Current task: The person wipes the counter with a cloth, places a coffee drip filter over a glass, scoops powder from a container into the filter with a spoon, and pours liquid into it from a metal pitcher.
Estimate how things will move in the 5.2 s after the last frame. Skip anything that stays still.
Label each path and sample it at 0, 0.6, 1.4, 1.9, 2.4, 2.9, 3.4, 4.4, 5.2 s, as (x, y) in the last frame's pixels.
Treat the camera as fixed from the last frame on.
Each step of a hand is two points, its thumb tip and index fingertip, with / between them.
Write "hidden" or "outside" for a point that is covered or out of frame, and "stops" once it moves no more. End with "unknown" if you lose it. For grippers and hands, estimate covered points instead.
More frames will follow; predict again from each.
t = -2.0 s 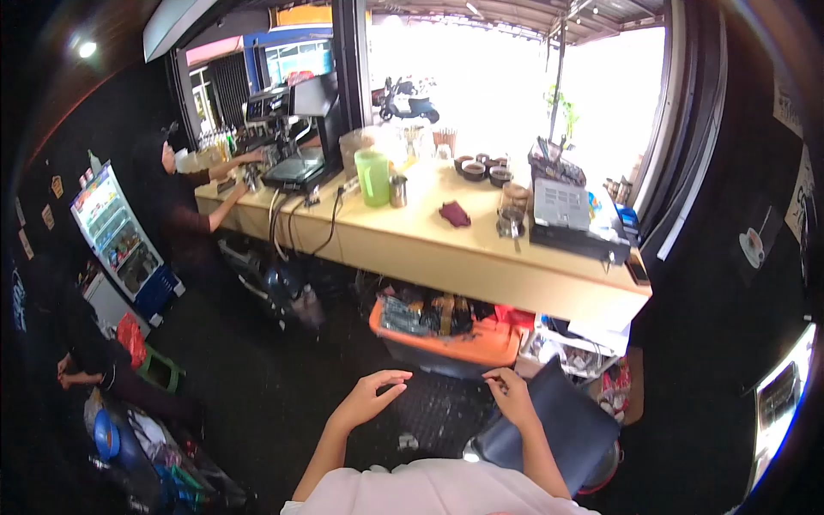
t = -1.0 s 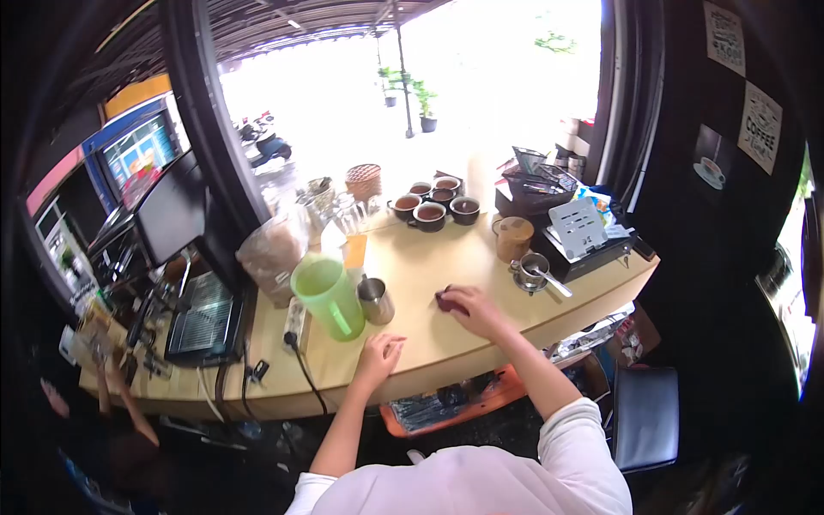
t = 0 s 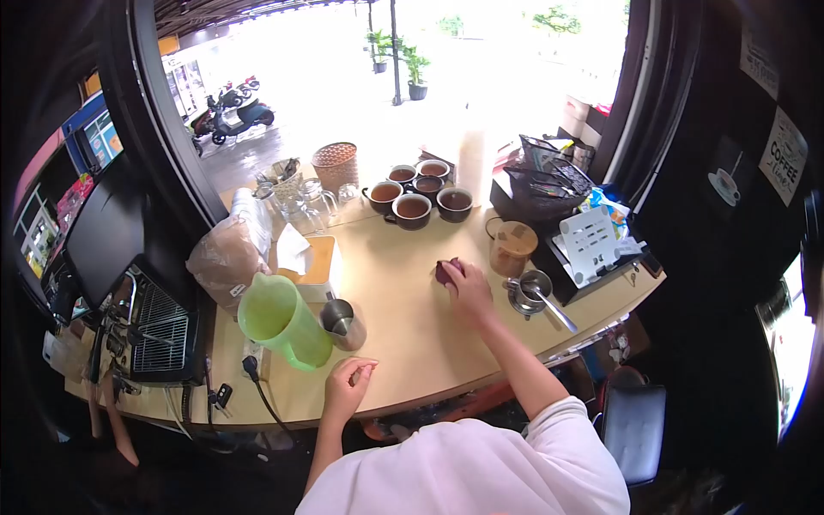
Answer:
maroon cloth: (447, 272) (479, 333) (486, 334) stops
clear drinking glass: (346, 196) (346, 196) (346, 196) (346, 196) (350, 207) (398, 263) (435, 300) (439, 308) (443, 306)
left hand: (369, 369)/(373, 367) (413, 349)/(417, 346) (406, 291)/(412, 283) (394, 285)/(399, 279) (392, 281)/(398, 275) (394, 279)/(423, 284) (420, 299)/(447, 302) (449, 334)/(436, 294) (450, 330)/(433, 284)
right hand: (448, 287)/(446, 264) (480, 349)/(477, 327) (388, 253)/(385, 250) (348, 207)/(340, 181) (357, 225)/(349, 206) (404, 278)/(396, 253) (433, 328)/(446, 305) (528, 294)/(541, 270) (514, 299)/(532, 252)

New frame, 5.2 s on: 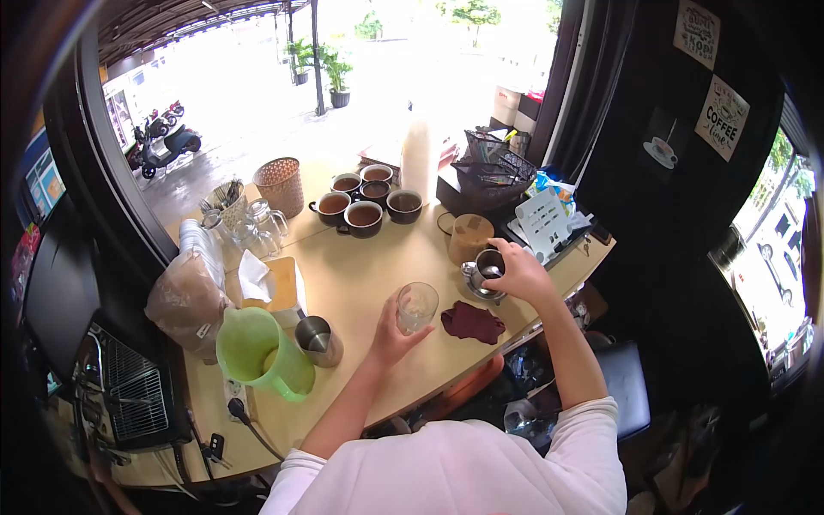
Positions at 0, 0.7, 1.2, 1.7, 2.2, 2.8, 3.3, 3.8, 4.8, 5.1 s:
clear drinking glass: (416, 308) (408, 322) stops
metal coffee drip filter: (488, 272) (414, 292) (420, 290) stops
metal spoon: hidden (418, 295) (453, 300) (456, 301) (456, 302) (456, 303) (456, 302) (456, 301) (460, 300) (458, 307)
round wooden lid: (472, 230) (472, 230) (468, 228) (464, 226) (464, 222) (463, 221) (470, 213) (499, 284) (459, 283) (453, 282)
right hand: (487, 287)/(495, 241) (415, 309)/(410, 250) (442, 234)/(454, 204) (459, 244)/(473, 211) (463, 245)/(461, 216) (463, 249)/(460, 213) (459, 237)/(471, 196) (476, 293)/(513, 269) (464, 312)/(477, 277) (462, 319)/(459, 294)

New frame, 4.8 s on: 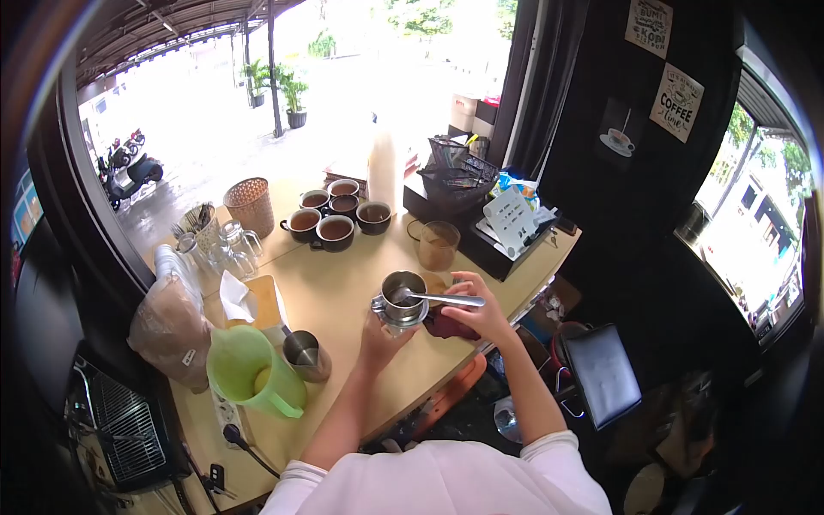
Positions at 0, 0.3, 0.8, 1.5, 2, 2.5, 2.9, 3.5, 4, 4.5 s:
metal spoon: (440, 299) (441, 304) (442, 291) (473, 224) (453, 235) (452, 238) (456, 243) (459, 240) (466, 237) (456, 280)
left hand: (416, 329)/(394, 298) (417, 329)/(393, 296) (420, 324)/(381, 287) (420, 324)/(387, 286) stops
right hand: (446, 310)/(455, 275) (446, 315)/(440, 292) (452, 300)/(447, 292) (493, 222)/(484, 230) (465, 225)/(462, 234) (464, 228)/(461, 236) (468, 241)/(464, 246) (473, 238)/(467, 243) (485, 237)/(477, 242) (492, 272)/(477, 284)

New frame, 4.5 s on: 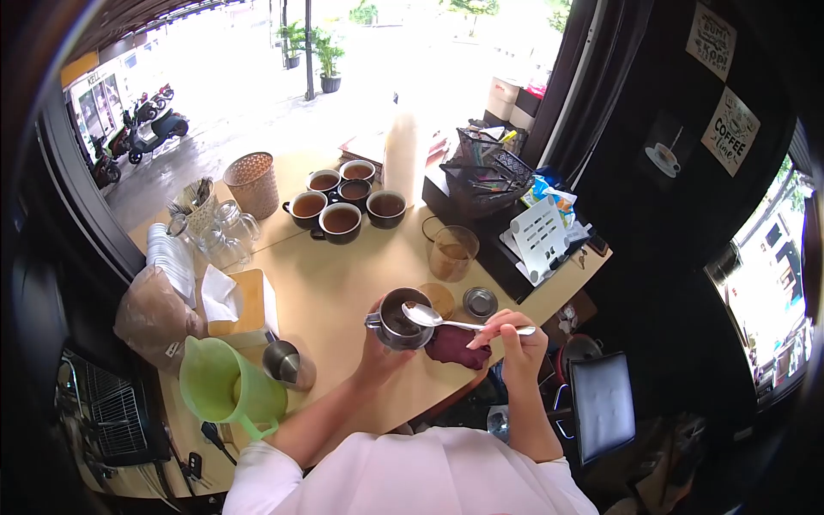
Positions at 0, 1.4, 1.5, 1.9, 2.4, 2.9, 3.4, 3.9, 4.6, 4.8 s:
metal spoon: (461, 324) (452, 320) (451, 320) (492, 252) (466, 252) (469, 252) (468, 254) (475, 289) (450, 318) (465, 310)
right hand: (506, 324)/(486, 330) (497, 313)/(472, 320) (505, 314)/(478, 319) (520, 254)/(505, 256) (490, 240)/(481, 248) (494, 244)/(485, 250) (495, 250)/(487, 255) (522, 309)/(501, 303) (488, 299)/(462, 310) (526, 297)/(494, 300)

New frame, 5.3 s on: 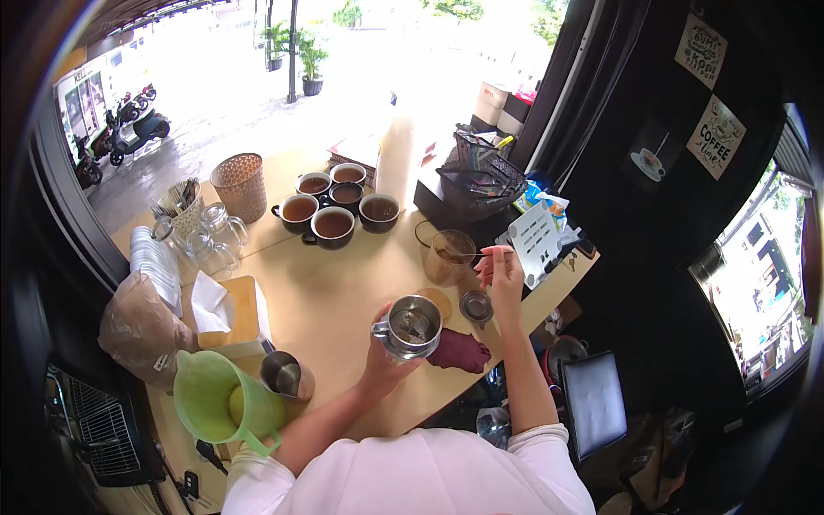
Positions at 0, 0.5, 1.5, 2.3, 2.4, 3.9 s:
metal spoon: (472, 254) (466, 257) (484, 273) (452, 336) (453, 337) (456, 264)
right hand: (498, 247)/(485, 253) (492, 246)/(481, 254) (500, 282)/(493, 281) (489, 335)/(469, 333) (492, 335)/(471, 336) (449, 302)/(450, 294)

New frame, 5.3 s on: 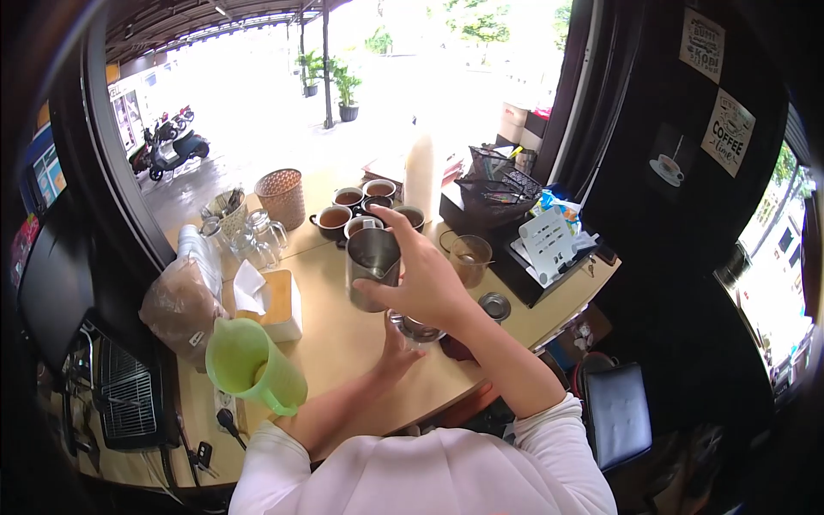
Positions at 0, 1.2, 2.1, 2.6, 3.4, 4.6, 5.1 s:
metal coffee drip filter: (418, 326) (428, 310) stops
metal spoon: (474, 261) hidden hidden (473, 256) (480, 252) (455, 302) (469, 298)
small metal pitcher: (372, 268) (441, 240) (400, 242) (394, 246) (395, 248) (402, 260) (408, 265)
left hand: (427, 352)/(396, 300) (386, 233)/(387, 218) (386, 196)/(378, 212) (380, 204)/(374, 214) (381, 205)/(375, 218) (403, 219)/(383, 234) (413, 224)/(389, 236)
right hand: (363, 288)/(379, 209) (435, 254)/(461, 190) (473, 238)/(485, 218) (481, 258)/(484, 252) (498, 253)/(498, 254) (481, 320)/(475, 312) (499, 309)/(497, 303)

